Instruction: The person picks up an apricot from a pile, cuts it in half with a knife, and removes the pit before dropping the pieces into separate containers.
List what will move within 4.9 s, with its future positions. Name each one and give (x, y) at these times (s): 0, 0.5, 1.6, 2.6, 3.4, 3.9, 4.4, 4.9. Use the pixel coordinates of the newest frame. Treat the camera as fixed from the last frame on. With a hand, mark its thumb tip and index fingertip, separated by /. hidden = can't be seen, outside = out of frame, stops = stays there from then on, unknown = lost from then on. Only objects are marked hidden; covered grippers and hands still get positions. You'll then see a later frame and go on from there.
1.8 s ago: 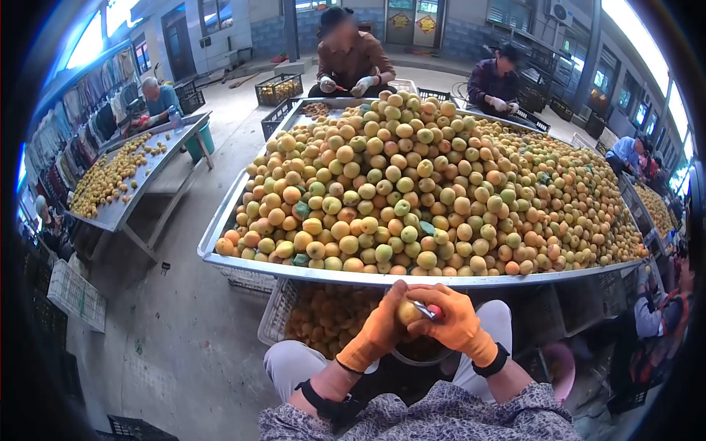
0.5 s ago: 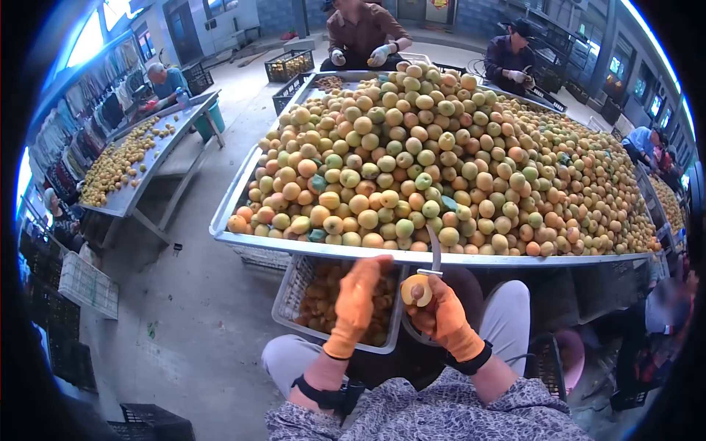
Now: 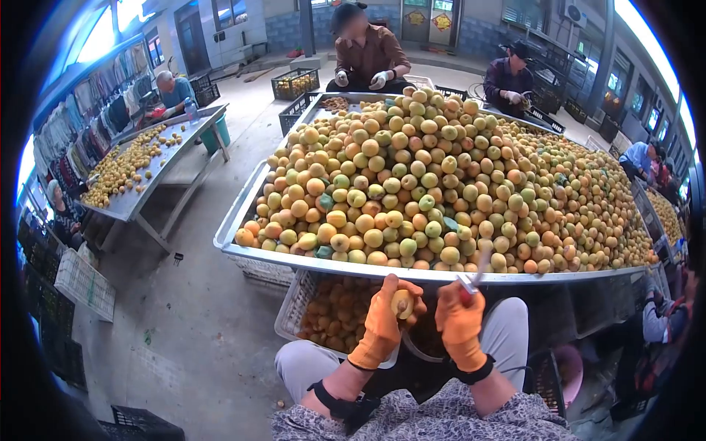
curved knife with red handle: (471, 282) (502, 290) (489, 267) (404, 325) (491, 178) (459, 163) (464, 232) (467, 257)
yellow-orange apricot: (403, 303) (421, 321) (432, 320) (412, 312) hidden hidden hidden hidden
yellow apricot: hidden hidden hidden hidden hidden (467, 167) (448, 252) (434, 276)
left hand: (382, 273)/(415, 291) (414, 282)/(437, 308) (426, 283)/(437, 300) (399, 289)/(421, 310) (409, 282)/(412, 281) (416, 267)/(419, 266) (436, 261)/(433, 243) (428, 269)/(439, 261)
right hand: (443, 288)/(444, 298) (484, 279)/(469, 310) (480, 254)/(472, 289) (410, 330)/(418, 316) (482, 186)/(482, 181) (458, 177)/(459, 164) (457, 248)/(447, 253) (447, 270)/(454, 271)

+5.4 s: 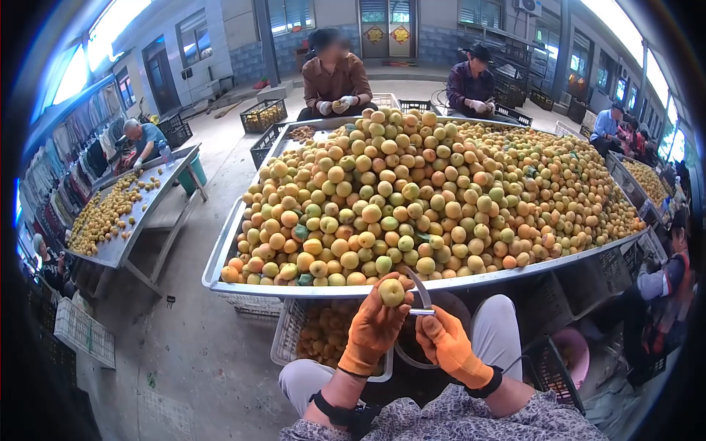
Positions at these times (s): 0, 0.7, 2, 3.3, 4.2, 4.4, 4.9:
curved knife with red handle: (424, 309) (415, 316) (431, 328) (439, 343) (465, 312) (437, 308) (402, 333)
yellow apricot: (392, 292) (400, 303) (412, 317) (417, 332) (393, 300) (410, 311) (406, 323)
left hand: (372, 291)/(393, 277) (392, 309)/(404, 280) (423, 335)/(421, 297) (431, 347)/(426, 314) (403, 306)/(399, 287) (404, 307)/(416, 292) (417, 334)/(409, 309)
right hand: (427, 314)/(422, 331) (410, 327)/(412, 318) (424, 334)/(424, 320) (424, 350)/(430, 344) (451, 331)/(454, 337) (424, 327)/(427, 300) (395, 342)/(394, 307)

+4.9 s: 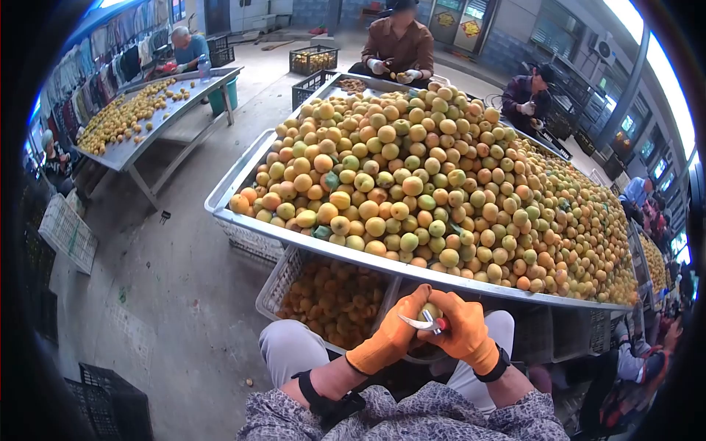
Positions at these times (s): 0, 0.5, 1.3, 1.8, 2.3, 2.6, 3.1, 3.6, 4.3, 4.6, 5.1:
curved knife with red handle: (426, 324) (438, 306) (422, 271) (489, 304) (480, 307) (475, 276) (477, 272) (431, 312) (479, 227) (419, 183) (423, 266)
yellow apricot: (429, 314) (426, 309) (348, 295) (390, 324) (399, 321) (406, 326) (411, 325) (417, 312) hidden hidden hidden
yellow-green apricot: hidden hidden hidden hidden hidden hidden hidden hidden hidden (414, 185) (403, 268)
left hand: (435, 329)/(432, 299) (418, 293)/(429, 285) (327, 265)/(360, 279) (377, 282)/(400, 313) (394, 286)/(408, 309) (414, 311)/(415, 304) (419, 304)/(423, 313) (411, 277)/(424, 300) (379, 275)/(375, 270) (404, 275)/(405, 278) (386, 244)/(410, 255)
right hand: (414, 332)/(426, 294) (425, 316)/(425, 299) (408, 277)/(400, 281) (480, 291)/(450, 320) (469, 291)/(443, 319) (468, 263)/(452, 298) (470, 263)/(459, 299) (422, 317)/(423, 299) (473, 231)/(473, 236) (412, 190)/(425, 180) (407, 277)/(420, 257)

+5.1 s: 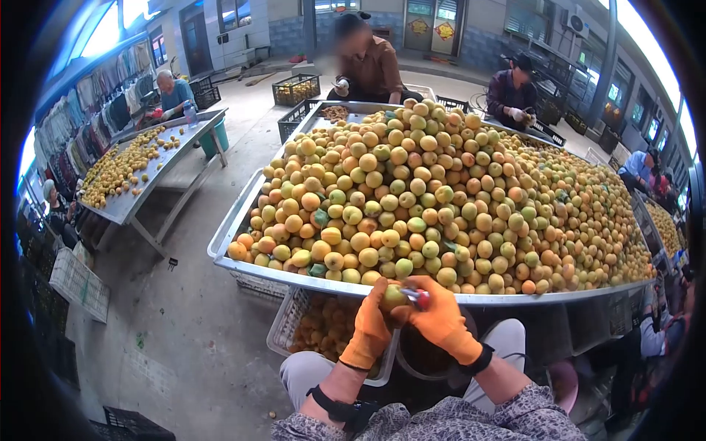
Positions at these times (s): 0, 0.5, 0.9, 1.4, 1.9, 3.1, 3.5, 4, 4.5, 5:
curved knife with red handle: (413, 294) (418, 340) (410, 344) (413, 357) (438, 364) (443, 359) (447, 358) (433, 343) (470, 308) (417, 354)
yellow-green apricot: (394, 299) (394, 323) (390, 329) (397, 345) (420, 360) (426, 347) (430, 347) (404, 327) (408, 328) (415, 346)
left hand: (375, 277)/(400, 284) (411, 324)/(396, 282) (379, 303)/(406, 310) (371, 310)/(412, 340) (433, 381)/(438, 344) (436, 365)/(435, 330) (440, 367)/(440, 334) (412, 339)/(404, 308) (398, 307)/(423, 314) (403, 306)/(430, 329)
right hand: (397, 308)/(409, 286) (419, 352)/(425, 353) (409, 355)/(415, 353) (403, 363)/(411, 355) (419, 376)/(418, 354) (426, 365)/(432, 355) (429, 366)/(434, 351) (431, 354)/(444, 359) (450, 322)/(447, 326) (407, 366)/(409, 321)

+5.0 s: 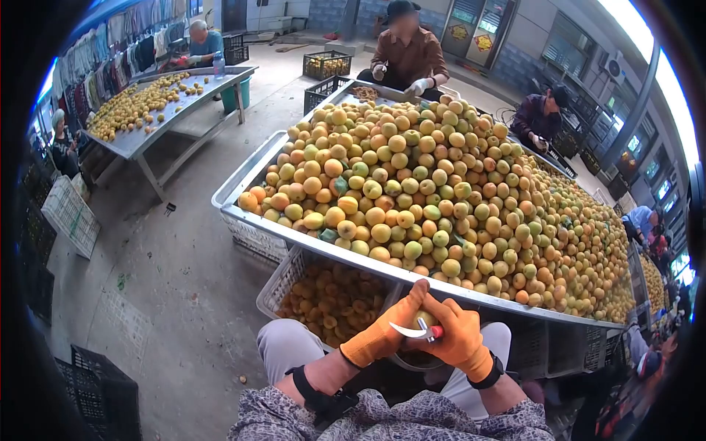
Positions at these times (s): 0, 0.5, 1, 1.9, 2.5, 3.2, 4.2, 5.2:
curved knife with red handle: (424, 331) (419, 310) (449, 292) (492, 303) (474, 270) (481, 278) (415, 326) (467, 170)
yellow-green apricot: (424, 322) (413, 311) (377, 289) (402, 315) (411, 321) (414, 325) (412, 308) hidden
left hand: (421, 280)/(439, 308) (412, 293)/(413, 291) (378, 269)/(387, 274) (393, 269)/(416, 311) (415, 284)/(419, 307) (420, 282)/(429, 301) (414, 278)/(421, 303) (403, 278)/(404, 283)
right hand: (410, 342)/(423, 296) (405, 319)/(415, 292) (436, 298)/(417, 281) (482, 290)/(456, 314) (462, 259)/(452, 288) (470, 270)/(456, 300) (413, 328)/(420, 317) (462, 170)/(463, 167)

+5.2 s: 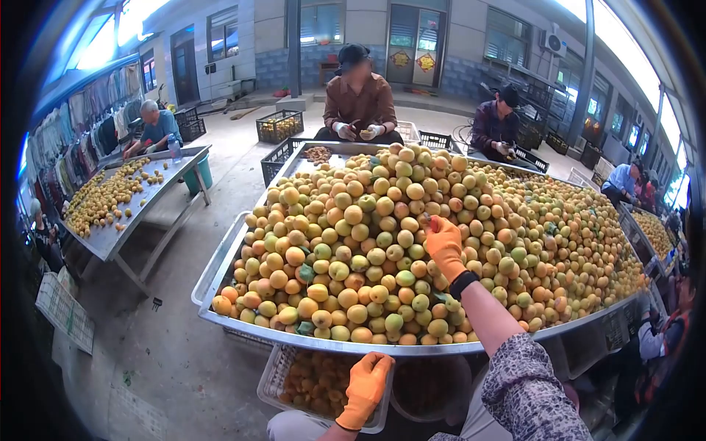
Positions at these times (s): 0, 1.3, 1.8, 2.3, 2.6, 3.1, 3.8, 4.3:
curved knife with red handle: (431, 224) (415, 334) (451, 371) (426, 400) (435, 396) (426, 398) stops
pale yellow apricot: (426, 223) (397, 345) (385, 374) (396, 387) (395, 392) (395, 372) (407, 394) (406, 396)
left hand: (387, 359)/(390, 361) (384, 344)/(395, 333) (376, 370)/(397, 361) (403, 400)/(408, 375) (394, 402)/(411, 374) (379, 383)/(393, 347) (411, 411)/(415, 370) (412, 413)/(409, 363)
right hand: (426, 226)/(426, 221) (399, 362)/(402, 328) (455, 380)/(438, 390) (429, 412)/(436, 409) (435, 410)/(435, 412) (433, 409)/(422, 417) (428, 416)/(437, 416) (420, 415)/(428, 412)

